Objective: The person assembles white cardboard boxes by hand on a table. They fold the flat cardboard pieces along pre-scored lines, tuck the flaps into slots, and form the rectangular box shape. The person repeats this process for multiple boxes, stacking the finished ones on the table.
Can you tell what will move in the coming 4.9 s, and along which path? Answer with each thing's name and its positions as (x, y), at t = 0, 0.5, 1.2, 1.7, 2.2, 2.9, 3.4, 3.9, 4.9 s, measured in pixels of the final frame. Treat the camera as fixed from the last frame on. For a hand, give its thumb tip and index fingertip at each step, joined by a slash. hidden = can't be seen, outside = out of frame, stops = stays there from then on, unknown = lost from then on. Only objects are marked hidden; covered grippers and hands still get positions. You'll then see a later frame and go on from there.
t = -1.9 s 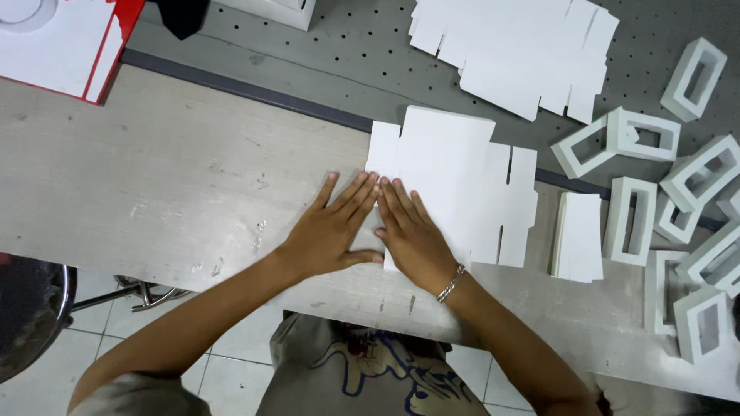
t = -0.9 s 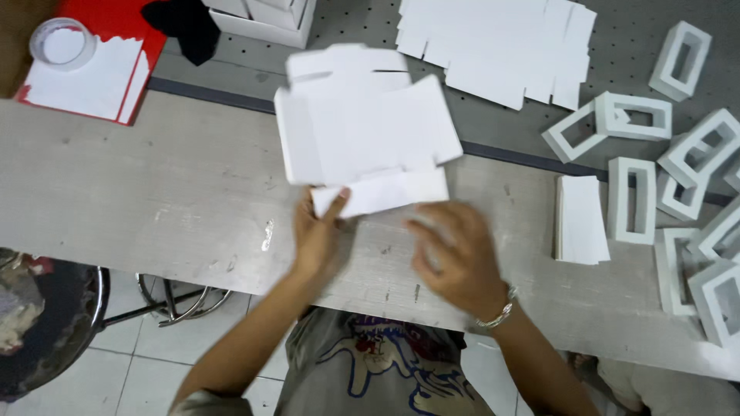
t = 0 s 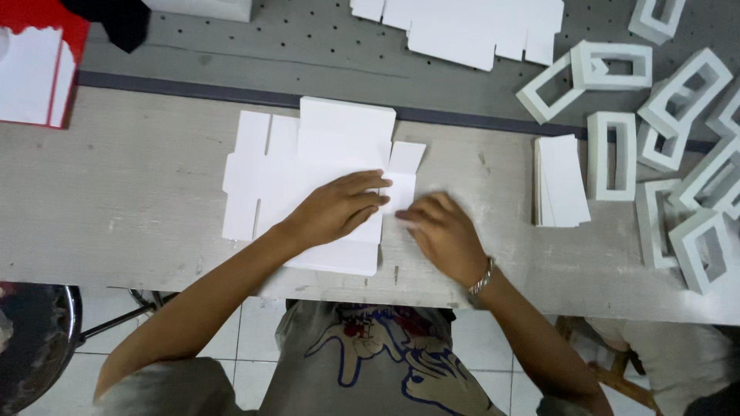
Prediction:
white cardboard box blank: (330, 185) (330, 184) (331, 178) (372, 173) (375, 166) (374, 144) (379, 151) (380, 148) (378, 137)
left hand: (376, 209)/(386, 204) (377, 221)/(385, 209) (286, 149)/(240, 85) (313, 212)/(297, 166) (376, 269)/(371, 207) (369, 219)/(374, 175) (362, 183)/(353, 131) (351, 236)/(360, 223) (369, 229)/(368, 193)
right hand: (411, 223)/(400, 218) (400, 209)/(400, 196) (401, 210)/(404, 205) (483, 152)/(505, 108) (418, 241)/(395, 210) (389, 200)/(382, 153) (406, 179)/(409, 134) (404, 239)/(397, 220) (385, 230)/(382, 192)

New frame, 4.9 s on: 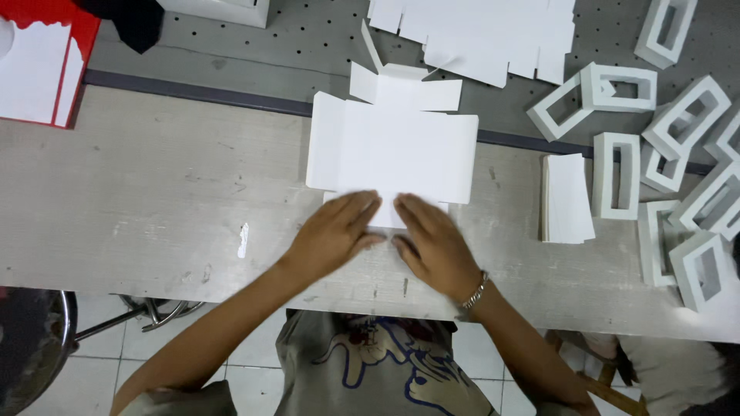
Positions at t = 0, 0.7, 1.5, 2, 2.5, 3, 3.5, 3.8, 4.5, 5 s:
white cardboard box blank: (392, 150) (393, 140) (393, 139) (398, 159) (376, 187) (376, 184) (379, 188) (380, 195) (312, 181) (351, 208)
left hand: (379, 241)/(379, 205) (372, 185)/(389, 150) (375, 200)/(379, 145) (345, 188)/(353, 180) (308, 226)/(307, 213) (313, 206)/(298, 204) (321, 196)/(303, 156) (333, 206)/(315, 154) (382, 242)/(382, 250) (382, 230)/(397, 219)
right hand: (396, 243)/(394, 205) (407, 188)/(416, 145) (373, 213)/(374, 151) (359, 221)/(345, 208) (338, 253)/(327, 198) (330, 203)/(343, 200) (324, 222)/(324, 193) (327, 230)/(335, 173) (385, 238)/(368, 221) (430, 243)/(415, 229)

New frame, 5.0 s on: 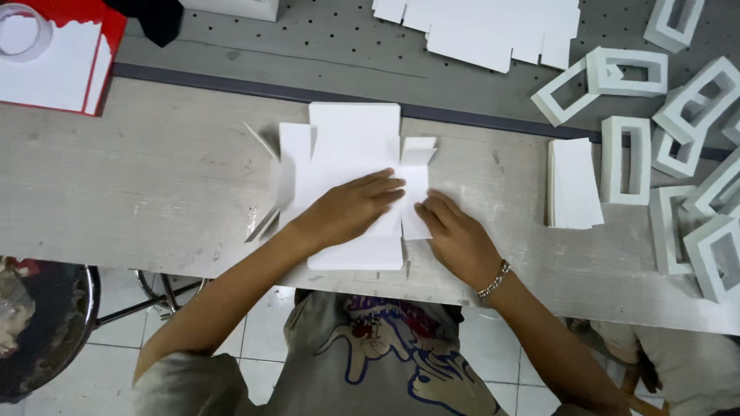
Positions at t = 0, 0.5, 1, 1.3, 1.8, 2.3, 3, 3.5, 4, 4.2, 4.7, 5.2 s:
white cardboard box blank: (354, 187) (371, 183) (369, 185) (369, 185) (363, 187) (364, 186) (383, 174) (408, 172) (408, 171) (409, 171) (407, 172) (414, 156)
left hand: (383, 208)/(399, 198) (395, 217)/(414, 201) (407, 238)/(419, 208) (303, 199)/(303, 148) (298, 228)/(310, 210) (321, 211)/(325, 205) (356, 193)/(369, 192) (382, 188)/(395, 193) (384, 184)/(396, 189) (385, 187)/(396, 190) (359, 199)/(394, 191) (373, 195)/(398, 183)
right hand: (432, 224)/(417, 210) (430, 209)/(456, 182) (408, 233)/(421, 193) (439, 224)/(462, 192) (428, 229)/(420, 223) (397, 212)/(387, 202) (403, 195)/(394, 193) (428, 197)/(419, 194) (427, 196)/(419, 196) (433, 198)/(420, 194) (445, 241)/(417, 191) (445, 202)/(430, 191)

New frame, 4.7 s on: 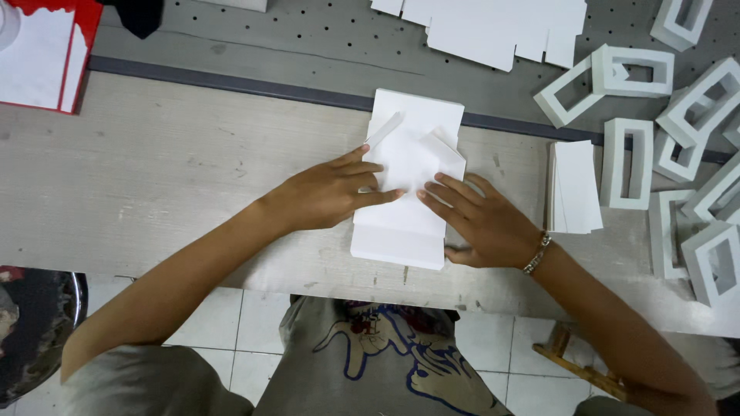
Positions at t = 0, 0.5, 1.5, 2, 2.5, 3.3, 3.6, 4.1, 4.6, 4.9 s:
white cardboard box blank: (408, 176) (417, 161) (416, 153) (417, 155) (418, 160) (426, 166) (432, 160) (433, 155) (414, 151) (416, 164)
left hand: (359, 204)/(395, 196) (374, 201)/(400, 190) (386, 193)/(377, 186) (378, 186)/(384, 190) (410, 216)/(403, 211) (414, 213)/(405, 202) (413, 209)/(405, 192) (412, 207)/(408, 189) (377, 207)/(385, 199) (379, 203)/(387, 188)
right hand: (446, 247)/(418, 197) (448, 208)/(432, 196) (431, 200)/(439, 195) (420, 199)/(425, 193) (412, 222)/(416, 211) (441, 217)/(430, 215) (453, 222)/(438, 217) (425, 229)/(433, 218) (436, 197)/(430, 191) (394, 228)/(403, 219)

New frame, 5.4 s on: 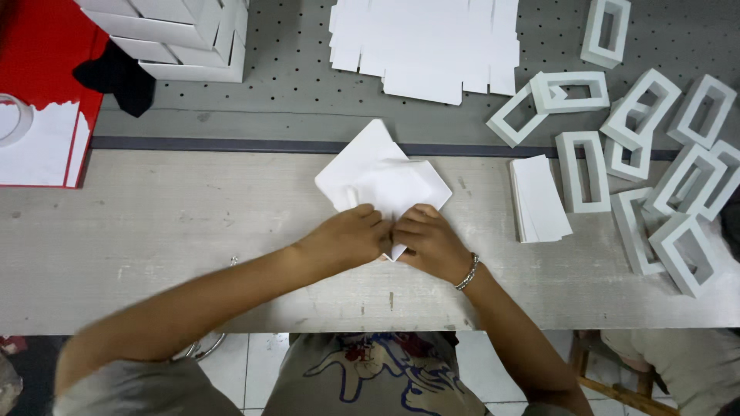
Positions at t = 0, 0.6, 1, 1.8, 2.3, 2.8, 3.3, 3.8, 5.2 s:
white cardboard box blank: (387, 193) (375, 195) (374, 195) (413, 208) (379, 251) (380, 235) (382, 229) (382, 229) (386, 215)
left hand: (374, 250)/(371, 245) (377, 277)/(377, 253) (389, 281)/(381, 254) (392, 285)/(400, 233) (353, 264)/(346, 247) (357, 231)/(367, 228) (363, 227)/(358, 227) (364, 228)/(361, 226) (336, 242)/(370, 228)
right hand: (391, 249)/(395, 242) (391, 259)/(395, 247) (392, 261)/(394, 244) (384, 272)/(387, 248) (446, 241)/(420, 228) (402, 249)/(403, 246) (396, 230)/(399, 230) (395, 229)/(397, 229) (410, 244)/(394, 234)

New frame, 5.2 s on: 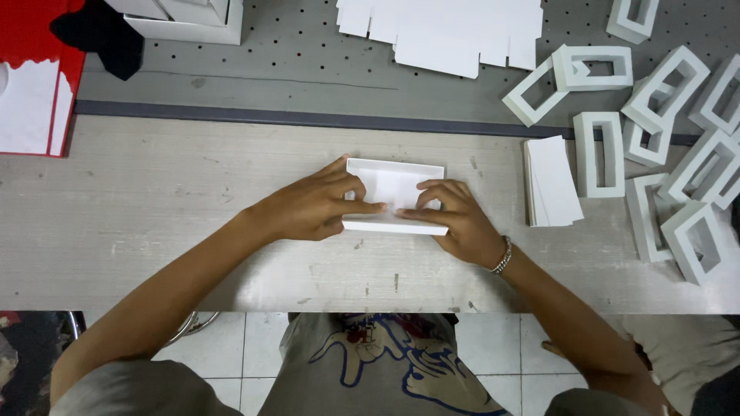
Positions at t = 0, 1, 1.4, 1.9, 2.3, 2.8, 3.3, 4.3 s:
white cardboard box blank: (395, 195) (399, 180) (392, 176) (395, 195) (390, 188) (382, 179) (404, 177) (404, 191)
left hand: (342, 222)/(379, 209) (370, 207)/(363, 197) (391, 217)/(396, 206) (392, 223)/(392, 219) (390, 221)/(384, 213) (389, 211)/(379, 204) (358, 223)/(366, 199) (398, 278)/(384, 244)
right hand: (419, 227)/(403, 216) (410, 207)/(421, 201) (401, 210)/(412, 205) (419, 232)/(413, 224) (415, 236)/(410, 231) (395, 219)/(395, 203) (376, 224)/(384, 215) (393, 247)/(395, 234)

